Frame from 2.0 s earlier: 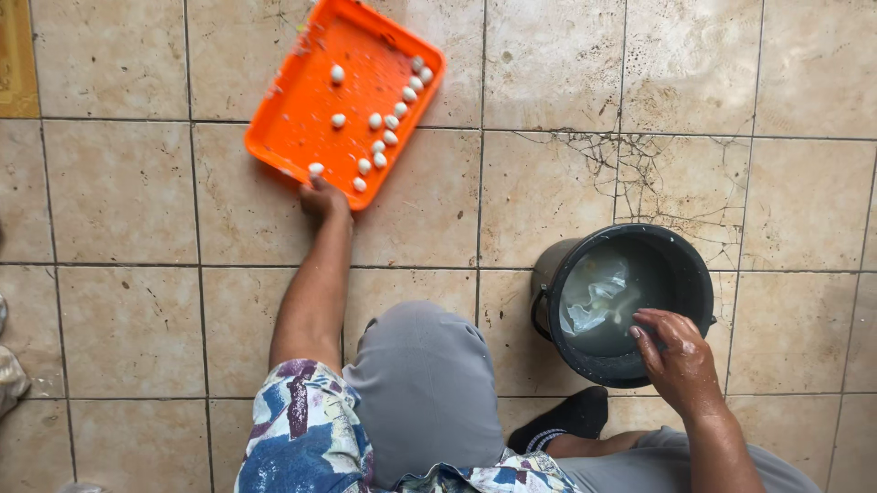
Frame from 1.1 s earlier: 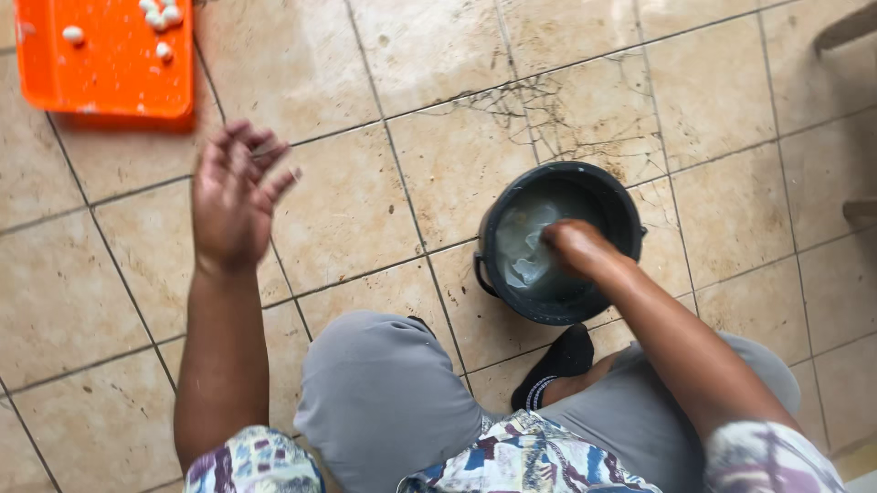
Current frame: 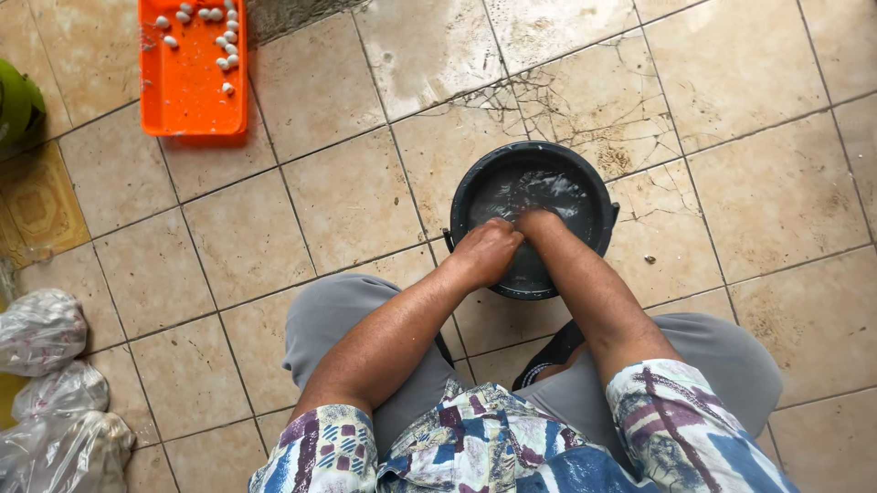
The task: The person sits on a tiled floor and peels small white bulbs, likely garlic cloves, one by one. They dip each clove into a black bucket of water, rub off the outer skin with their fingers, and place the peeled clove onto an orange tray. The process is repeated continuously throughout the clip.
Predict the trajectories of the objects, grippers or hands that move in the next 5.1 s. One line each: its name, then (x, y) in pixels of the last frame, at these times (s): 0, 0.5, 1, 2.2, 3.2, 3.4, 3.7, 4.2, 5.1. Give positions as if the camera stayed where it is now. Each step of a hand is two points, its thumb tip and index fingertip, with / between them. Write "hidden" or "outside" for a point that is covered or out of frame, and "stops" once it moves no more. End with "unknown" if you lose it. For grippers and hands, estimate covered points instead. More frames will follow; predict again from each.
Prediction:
left hand: (502, 251)/(510, 246) (509, 245)/(512, 236) (492, 231)/(496, 222) (494, 203)/(497, 192) (522, 244)/(525, 221) (504, 229)/(518, 208) (518, 236)/(528, 212) (511, 234)/(526, 213) (517, 243)/(527, 225)
right hand: (506, 219)/(502, 212) (547, 226)/(548, 210) (494, 268)/(497, 263) (489, 265)/(489, 253) (539, 230)/(540, 223) (546, 224)/(543, 219) (538, 237)/(538, 225) (559, 216)/(555, 212) (558, 227)/(552, 224)

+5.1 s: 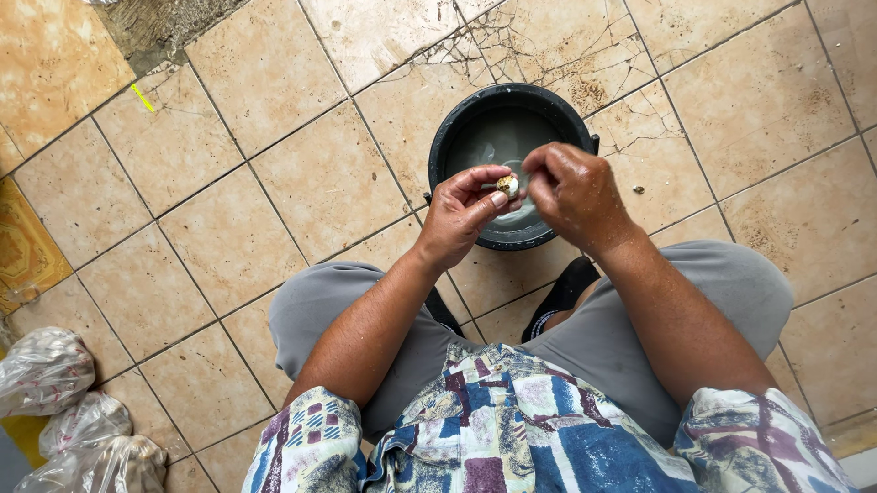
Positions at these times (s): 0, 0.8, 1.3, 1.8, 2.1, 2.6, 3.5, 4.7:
right hand: (540, 170)/(534, 169) (522, 180)/(522, 175) (533, 165)/(522, 161) (522, 176)/(517, 166) (527, 171)/(524, 163) (517, 178)/(513, 172) (514, 184)/(514, 177) (515, 175)/(506, 173)

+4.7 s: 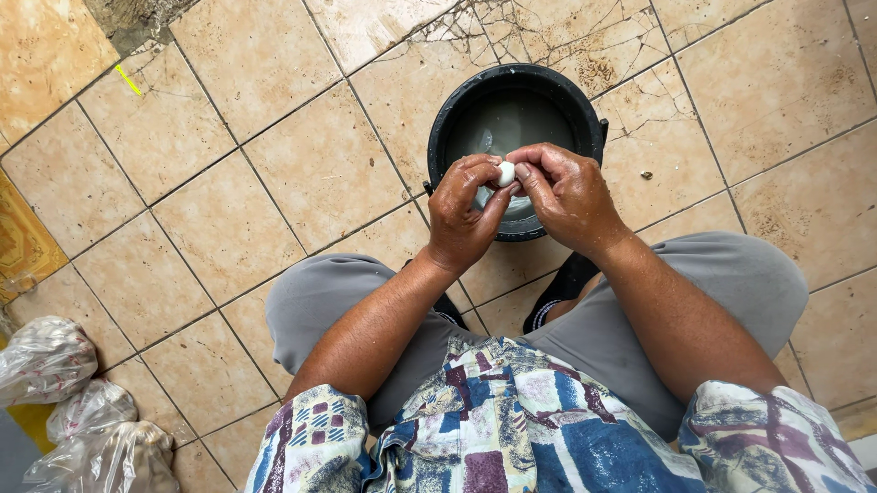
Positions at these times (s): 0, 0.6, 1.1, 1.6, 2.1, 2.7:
left hand: (512, 186)/(497, 167) (504, 179)/(505, 163) (493, 168)/(495, 156) (488, 168)/(494, 149) (496, 164)/(508, 142) (506, 176)/(515, 143)
right hand: (518, 164)/(509, 161) (527, 166)/(520, 161) (503, 168)/(500, 155) (518, 155)/(518, 147) (529, 149)/(525, 145) (543, 136)/(539, 135)

